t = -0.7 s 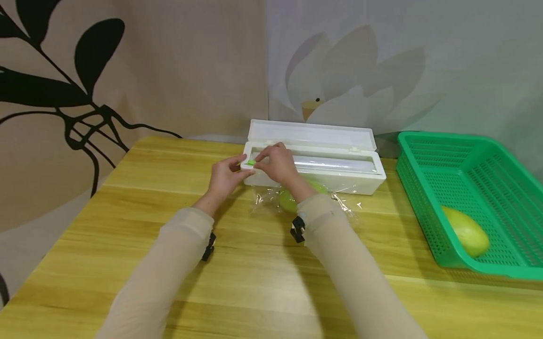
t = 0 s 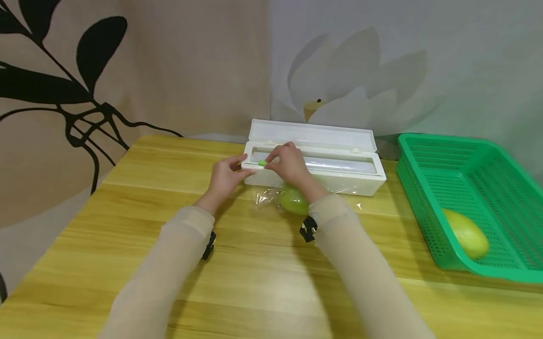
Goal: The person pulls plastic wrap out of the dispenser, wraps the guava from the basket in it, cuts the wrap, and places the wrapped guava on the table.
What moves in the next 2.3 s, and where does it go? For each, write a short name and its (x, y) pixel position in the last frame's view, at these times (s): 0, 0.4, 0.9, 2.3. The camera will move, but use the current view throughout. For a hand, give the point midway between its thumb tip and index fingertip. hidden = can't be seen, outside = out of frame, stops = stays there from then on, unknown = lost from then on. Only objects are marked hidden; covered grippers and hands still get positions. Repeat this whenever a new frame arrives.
green slide cutter: (262, 163) (269, 163) (278, 164) (308, 167)
right hand: (260, 164) (267, 165) (275, 165) (306, 168)

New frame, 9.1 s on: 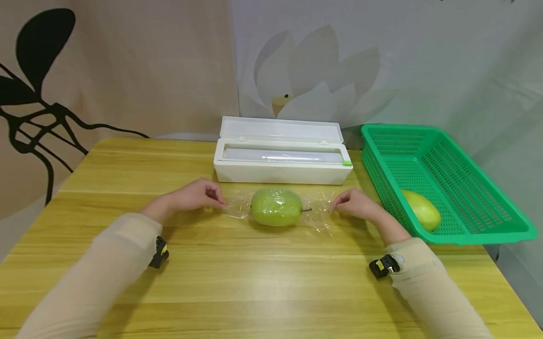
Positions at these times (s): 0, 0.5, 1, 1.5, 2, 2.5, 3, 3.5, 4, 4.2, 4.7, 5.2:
left hand: (218, 205) (221, 206) (209, 189) (263, 203) (262, 197) (263, 194) (266, 195) (270, 195) (269, 194) (268, 194) (271, 195) (264, 204)

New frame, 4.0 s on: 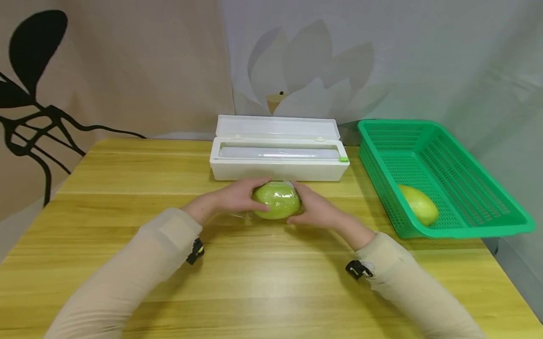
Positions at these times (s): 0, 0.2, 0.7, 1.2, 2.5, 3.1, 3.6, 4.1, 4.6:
left hand: (265, 192) (265, 192) (267, 193) (261, 202) (247, 210) (241, 207) (248, 189) (250, 210) (263, 187)
right hand: (282, 200) (279, 199) (280, 198) (285, 192) (270, 184) stops

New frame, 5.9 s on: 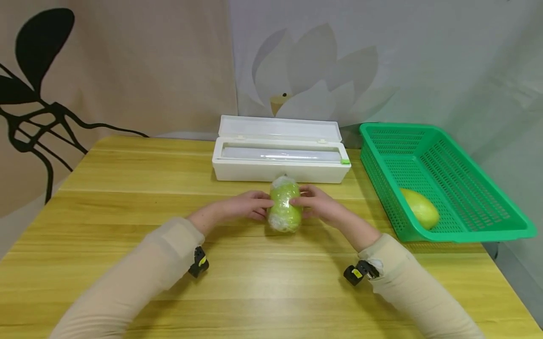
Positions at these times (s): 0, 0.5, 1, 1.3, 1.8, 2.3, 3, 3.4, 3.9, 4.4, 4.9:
green guava: (284, 204) (289, 205) (293, 206) (285, 197) (241, 167) (181, 140) (169, 156) stops
clear plastic wrap sheet: (284, 204) (289, 205) (294, 206) (287, 197) (243, 167) (183, 141) (171, 157) stops
left hand: (268, 201) (269, 197) (275, 200) (266, 190) (222, 159) (163, 132) (154, 146) (153, 150) (167, 134) (234, 159) (234, 161)
right hand: (289, 196) (294, 200) (299, 202) (293, 192) (251, 165) (193, 142) (171, 164) (180, 170) (261, 168) (327, 155) (331, 162)

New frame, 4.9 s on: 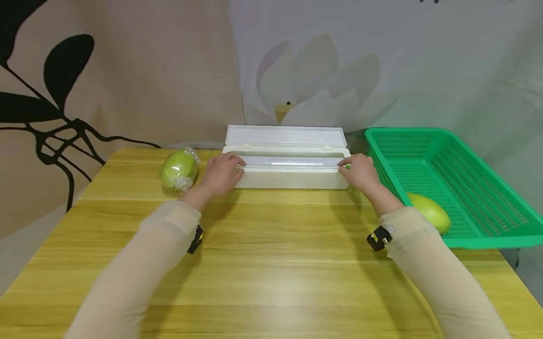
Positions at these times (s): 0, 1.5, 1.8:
left hand: (240, 168) (232, 152) (234, 146)
right hand: (335, 167) (336, 148) (332, 144)

